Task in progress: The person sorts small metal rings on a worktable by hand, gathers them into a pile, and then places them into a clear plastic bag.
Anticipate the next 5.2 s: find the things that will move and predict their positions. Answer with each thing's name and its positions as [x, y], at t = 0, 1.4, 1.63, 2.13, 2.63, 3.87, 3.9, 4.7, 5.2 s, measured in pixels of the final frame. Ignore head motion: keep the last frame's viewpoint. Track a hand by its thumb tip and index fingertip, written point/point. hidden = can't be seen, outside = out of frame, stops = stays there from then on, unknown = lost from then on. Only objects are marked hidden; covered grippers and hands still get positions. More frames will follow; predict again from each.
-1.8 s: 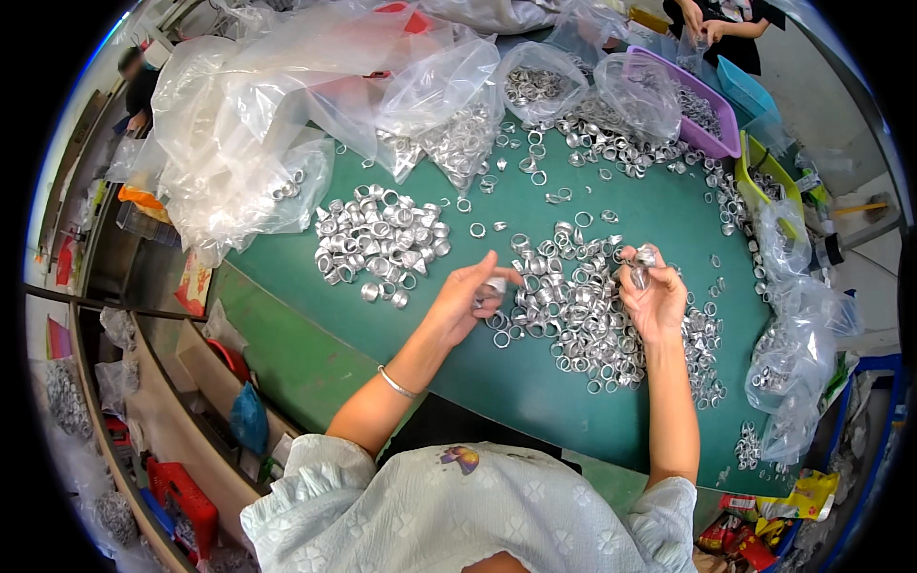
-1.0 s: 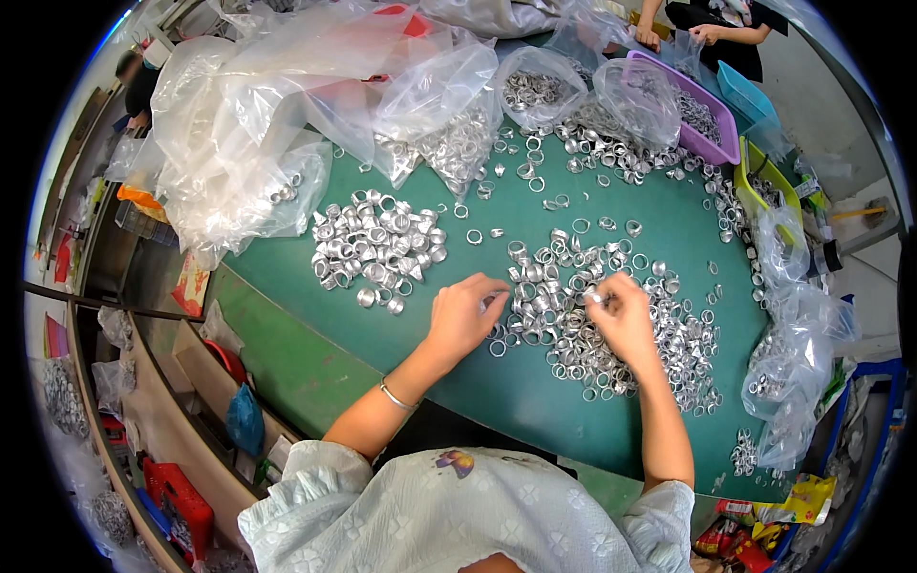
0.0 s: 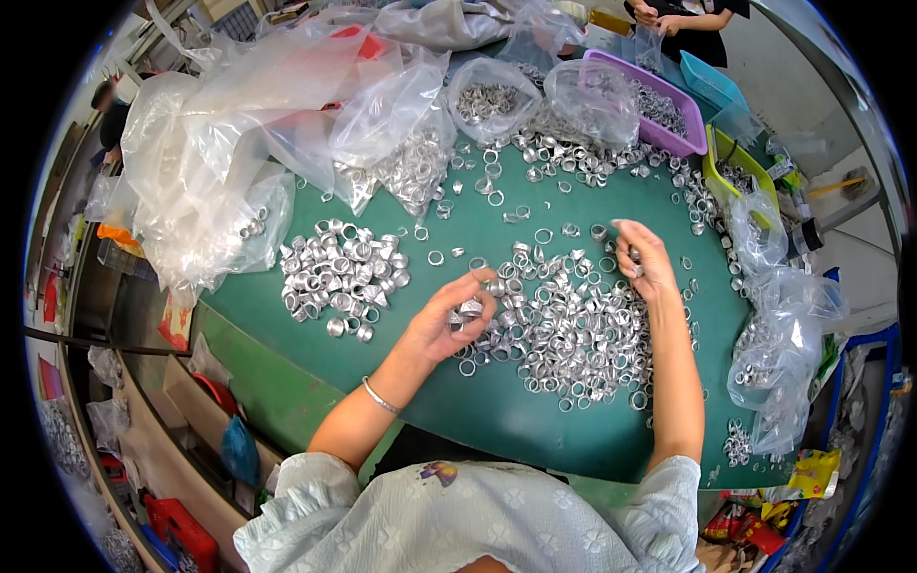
handful of silver metal rings: [467, 311] hidden hidden [474, 335] [485, 360] hidden hidden hidden hidden
handful of silver metal rings: [633, 259] hidden [549, 278] [547, 293] [491, 332] hidden hidden hidden hidden
left hand: [470, 282]/[489, 285] [471, 296]/[473, 284] [473, 279]/[478, 267] [484, 301]/[494, 317] [495, 302]/[523, 311] [350, 260]/[342, 242] [352, 261]/[343, 242] [302, 252]/[303, 243] [409, 348]/[407, 325]
right hand: [620, 229]/[614, 228] [517, 299]/[523, 291] [531, 285]/[537, 288] [548, 291]/[547, 272] [485, 342]/[485, 322] [552, 298]/[550, 285] [552, 295]/[550, 283] [431, 296]/[433, 292] [471, 394]/[467, 362]

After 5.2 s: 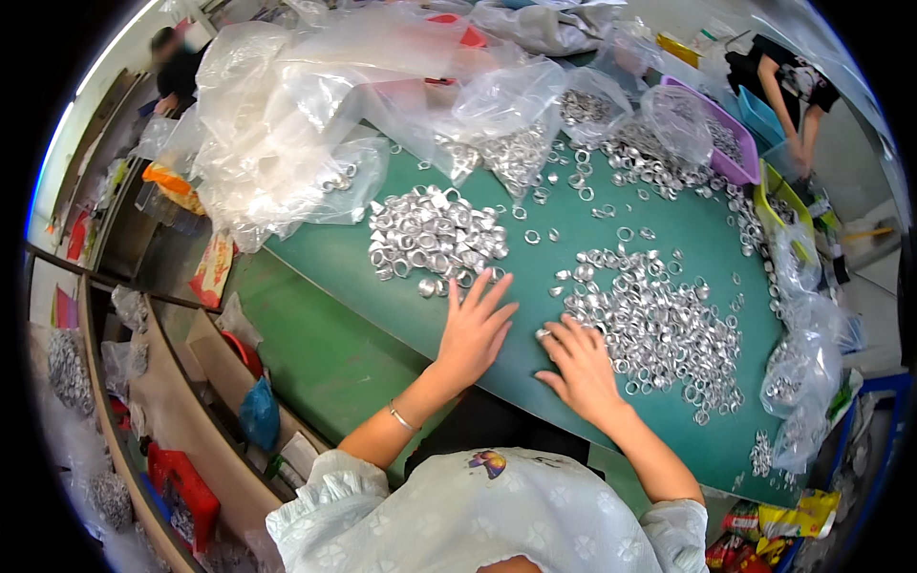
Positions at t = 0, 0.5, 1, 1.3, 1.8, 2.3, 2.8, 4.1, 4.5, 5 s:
handful of silver metal rings: hidden hidden hidden [573, 257] [602, 281] [630, 305] [618, 346] [665, 399] [641, 409] hidden
left hand: [495, 317]/[499, 294] [565, 281]/[576, 268] [578, 267]/[580, 258] [581, 267]/[584, 247] [641, 330]/[644, 312] [644, 316]/[643, 302] [628, 320]/[630, 343] [669, 373]/[676, 390] [659, 397]/[669, 397] [647, 312]/[652, 312]
right hand: [547, 369]/[550, 337] [604, 370]/[610, 356] [706, 294]/[701, 282] [743, 334]/[742, 318] [729, 334]/[732, 333] [784, 440]/[778, 440] [791, 427]/[788, 426] [686, 390]/[688, 380] [706, 315]/[706, 309] [724, 353]/[725, 341]

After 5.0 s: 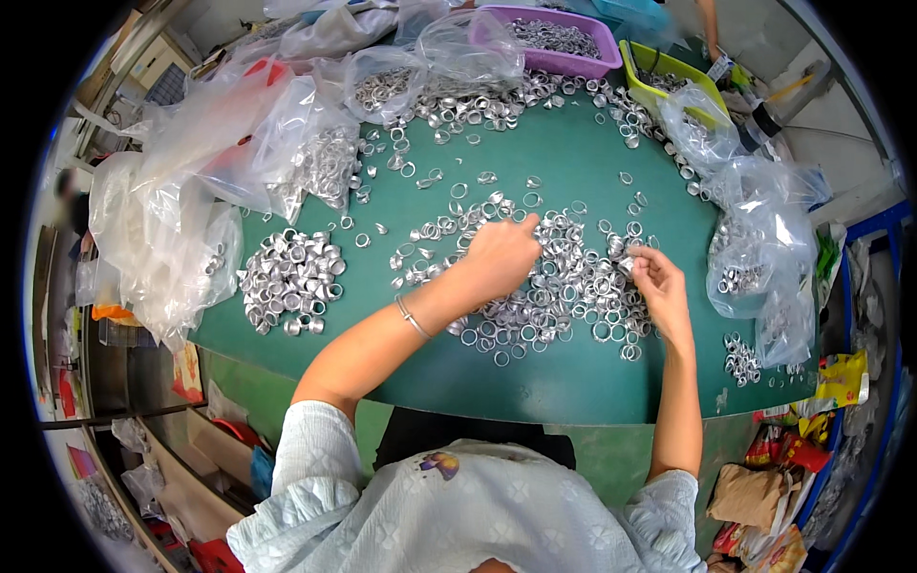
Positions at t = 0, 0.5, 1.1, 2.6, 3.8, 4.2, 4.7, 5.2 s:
left hand: [519, 261]/[527, 257] [517, 267]/[519, 263] [523, 267]/[525, 262] [460, 307]/[483, 305] [309, 286]/[300, 274] [294, 287]/[288, 277] [430, 342]/[434, 322] [695, 391]/[706, 386]
right hand: [635, 268]/[631, 254] [643, 258]/[636, 262] [629, 280]/[638, 276] [792, 330]/[798, 332] [533, 356]/[542, 331] [567, 367]/[592, 345] [547, 415]/[560, 411] [588, 446]/[576, 456]

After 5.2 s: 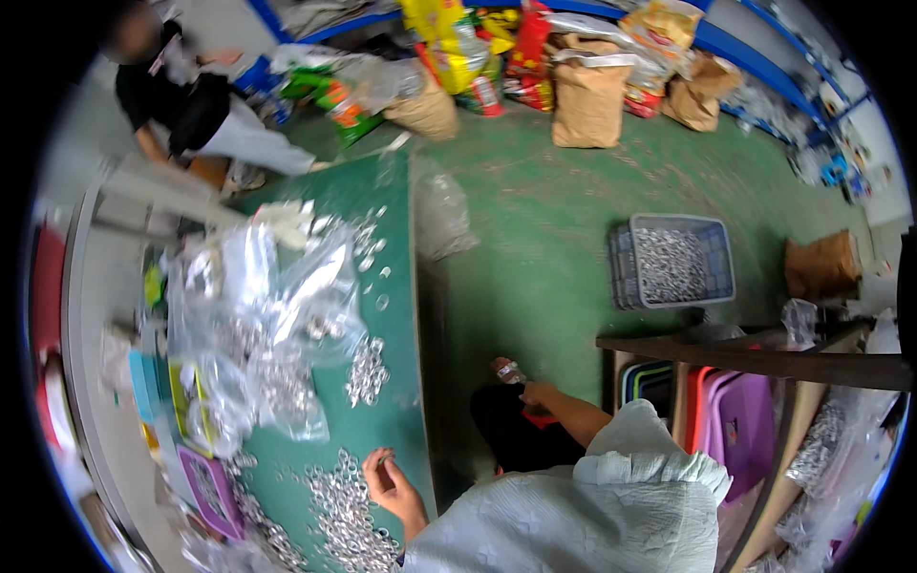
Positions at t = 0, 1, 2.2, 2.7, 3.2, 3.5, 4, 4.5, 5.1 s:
left hand: [391, 460]/[385, 449] [466, 252]/[464, 254] [551, 156]/[544, 162] [640, 140]/[631, 145] [704, 146]/[694, 149] [738, 162]/[729, 163] [774, 212]/[764, 211] [793, 347]/[786, 348] [774, 424]/[770, 426]
right hand: [509, 400]/[525, 397] [587, 276]/[595, 288] [648, 184]/[639, 211] [692, 182]/[682, 205] [726, 206]/[714, 218] [753, 213]/[742, 218] [788, 243]/[778, 240] [788, 298]/[777, 290] [784, 414]/[777, 407]

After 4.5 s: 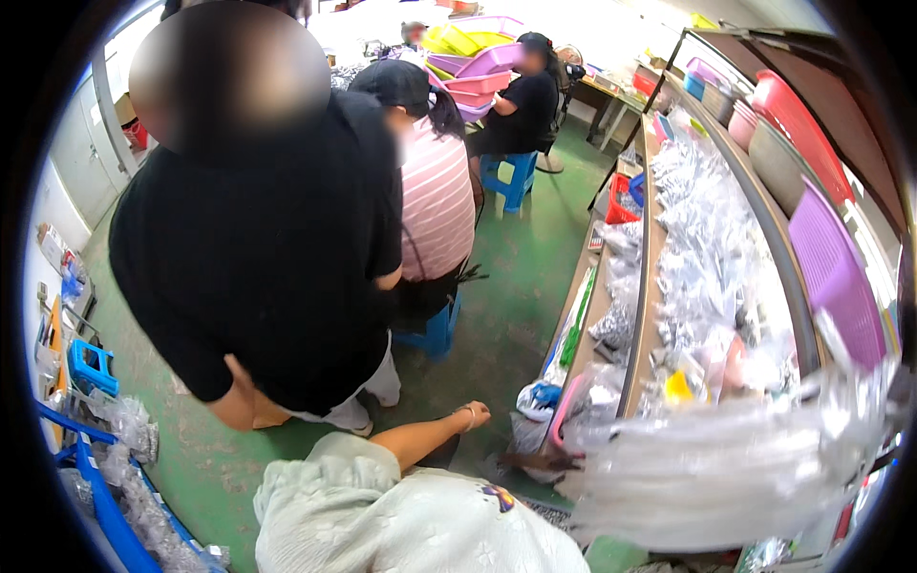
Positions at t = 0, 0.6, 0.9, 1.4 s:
left hand: [488, 417]/[485, 416] [505, 323]/[504, 321] [529, 273]/[525, 274] [448, 121]/[448, 120]
right hand: [504, 493]/[505, 503] [542, 354]/[543, 368] [548, 307]/[551, 321] [556, 256]/[561, 266]

